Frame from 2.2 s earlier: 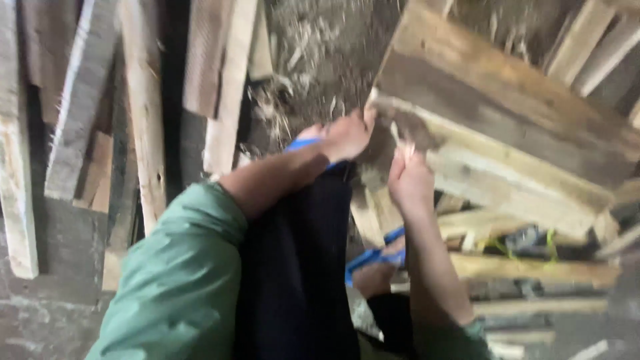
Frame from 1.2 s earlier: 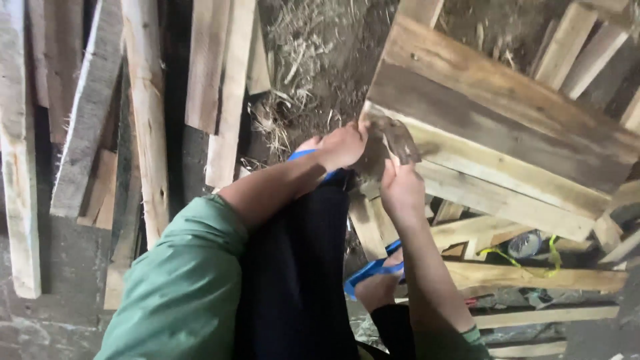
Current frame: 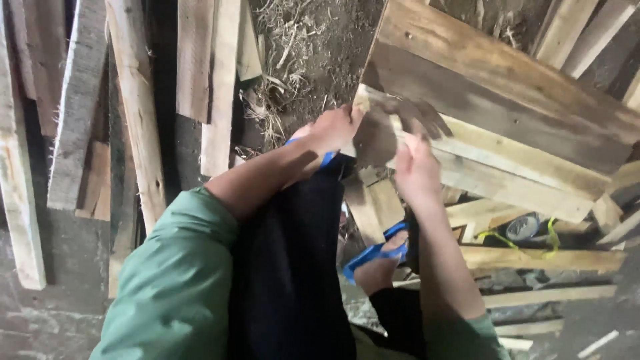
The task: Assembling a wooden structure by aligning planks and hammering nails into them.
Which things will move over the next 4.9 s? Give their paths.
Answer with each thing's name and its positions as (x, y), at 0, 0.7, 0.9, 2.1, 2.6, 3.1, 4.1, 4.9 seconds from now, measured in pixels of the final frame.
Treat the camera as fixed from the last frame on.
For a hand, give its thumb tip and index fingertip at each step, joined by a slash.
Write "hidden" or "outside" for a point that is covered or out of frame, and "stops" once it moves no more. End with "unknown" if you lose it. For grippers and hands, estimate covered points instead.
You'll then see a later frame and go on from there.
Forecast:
wooden panel of nailed planks: (495, 112) (493, 126) (496, 127) (499, 136) (491, 135) (512, 127) (395, 156) (362, 143)
claw hammer: (418, 126) (437, 246) (447, 262) (439, 299) stops
left hand: (356, 116)/(348, 123) (357, 105)/(343, 102) (351, 87)/(332, 94) (347, 34)/(341, 68) (371, 8)/(356, 41) outside (224, 46)/(223, 64) (209, 52)/(216, 65)
right hand: (400, 152)/(408, 157) (444, 264)/(450, 258) (450, 287)/(456, 278) (582, 222)/(595, 229) (581, 219)/(592, 230) (559, 253)/(555, 251) (471, 239)/(469, 244) (482, 245)/(479, 247)

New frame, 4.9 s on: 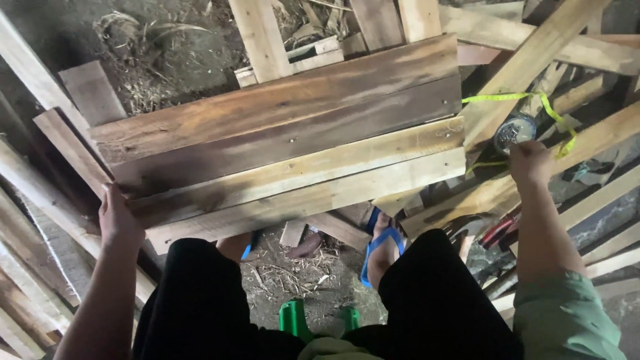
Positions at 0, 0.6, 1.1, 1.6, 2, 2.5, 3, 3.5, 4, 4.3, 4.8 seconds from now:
wooden panel of nailed planks: (292, 145) (288, 146) (288, 148) (291, 145) (294, 142) (303, 143) (305, 143) (291, 139) (278, 141) (277, 140) (287, 136)
small metal nail: hidden hidden hidden hidden hidden hidden (311, 99) (297, 99) (301, 96) (299, 96) hidden
left hand: (109, 187)/(127, 187) (109, 189)/(129, 188) (107, 187)/(129, 187) (109, 184)/(131, 184) (113, 181)/(129, 178) (123, 176)/(134, 172) (116, 178)/(134, 175) (117, 173)/(135, 173) (111, 172)/(130, 173) (110, 171)/(130, 170) (121, 169)/(129, 167)
right hand: (514, 147)/(515, 150) (505, 140)/(507, 139) (503, 143)/(507, 142) (507, 146)/(511, 139) (506, 144)/(508, 135) (523, 109)/(521, 106) (321, 100)/(317, 95) (299, 96)/(299, 94) stops

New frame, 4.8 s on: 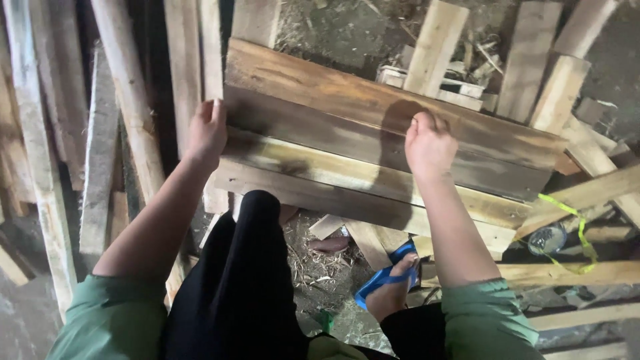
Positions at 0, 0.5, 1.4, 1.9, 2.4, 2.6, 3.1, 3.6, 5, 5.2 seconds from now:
wooden panel of nailed planks: (385, 150) (397, 156) stops
claw hammer: (489, 313) (489, 313) (489, 313) (489, 313) (489, 313) (533, 316) (512, 191) (471, 155) (453, 148) (482, 154)
left hand: (220, 101)/(220, 101) (396, 123)/(394, 118) (404, 119)/(416, 119) (415, 122)/(415, 126) (409, 122)/(402, 123) (419, 125)/(417, 124) (421, 123)/(421, 125) (416, 127)/(414, 123) (401, 125)/(417, 104) (403, 123)/(412, 108)
right hand: (414, 121)/(415, 121) (424, 124)/(427, 120) (427, 132)/(433, 113) (536, 276)/(539, 279) (466, 298)/(474, 304) (500, 310)/(517, 316) (468, 202)/(476, 197) (442, 160)/(443, 171) (428, 158)/(431, 169) (446, 158)/(450, 170)

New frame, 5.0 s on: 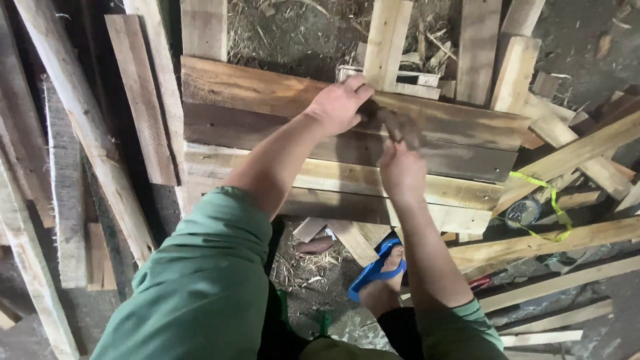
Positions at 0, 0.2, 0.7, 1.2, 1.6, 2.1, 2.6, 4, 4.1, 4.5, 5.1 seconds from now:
wooden panel of nailed planks: (355, 147) (355, 147) (355, 147) (355, 147) (355, 147) (355, 147) (355, 147) (355, 147) (355, 147) (350, 151) (334, 148)
claw hammer: (400, 132) (427, 135) (397, 135) (401, 125) (399, 135) (428, 135) (398, 141) (461, 278) (465, 285) (454, 272) (438, 279)
left hand: (356, 114)/(369, 91) (359, 111)/(365, 95) (361, 105)/(363, 86) (355, 107)/(362, 88) (359, 103)/(365, 83) (360, 101)/(367, 88) (356, 102)/(364, 93) (136, 128)/(137, 128) (145, 122)/(149, 121) (152, 132)/(168, 133) (148, 126)/(165, 142)
right hand: (386, 144)/(392, 154) (402, 142)/(409, 153) (397, 147)/(399, 150) (392, 140)/(393, 141) (393, 151)/(395, 157) (403, 147)/(406, 159) (390, 154)/(394, 165) unknown

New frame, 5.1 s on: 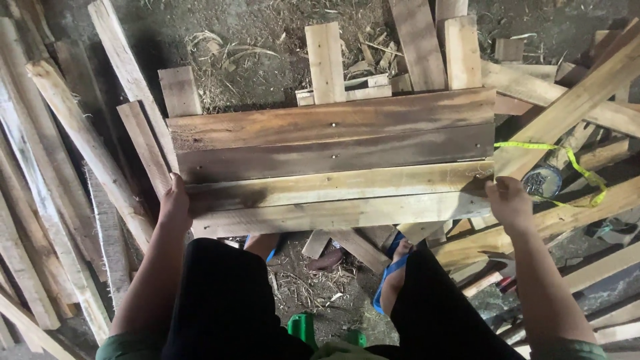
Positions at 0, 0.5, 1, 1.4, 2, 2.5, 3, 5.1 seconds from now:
wooden panel of nailed planks: (334, 160) (333, 161) (331, 162) (329, 165) (321, 156) (275, 168) (278, 167) (268, 172)
small metal nail: (333, 125) (333, 125) (333, 125) (326, 130) (320, 118) (265, 133) (272, 131) hidden
left hand: (170, 175)/(189, 186) (164, 164)/(181, 174) (160, 166)/(179, 177) (158, 161)/(171, 172) (119, 153)/(143, 155) (50, 203)/(79, 192) (76, 190)/(102, 192) (110, 245)/(91, 241)
right hand: (490, 187)/(499, 183) (482, 176)/(490, 175) (482, 164)/(488, 161) (483, 159)/(487, 159) (484, 158)/(485, 153) (417, 158)/(424, 147) (413, 163)/(426, 150) (528, 203)/(529, 189)

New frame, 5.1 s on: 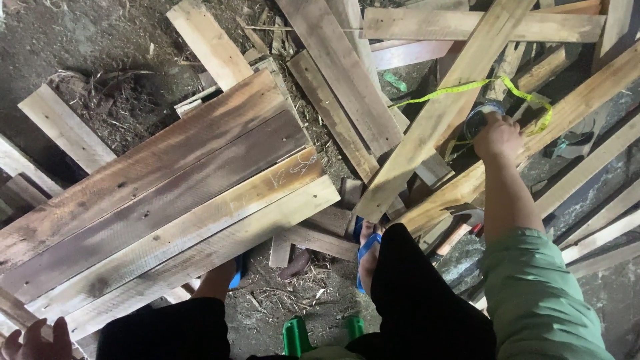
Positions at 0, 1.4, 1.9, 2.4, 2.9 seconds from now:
small metal nail: hidden hidden (264, 204) (230, 220) (249, 194)
left hand: (61, 318)/(41, 321) (60, 309)/(44, 310) (231, 220)/(230, 208) (222, 229)/(224, 223) (242, 199)/(248, 203)
right hand: (488, 135)/(488, 117) (490, 126)/(487, 129) (273, 202)/(269, 199) (243, 221)/(238, 204) (255, 198)/(255, 190)

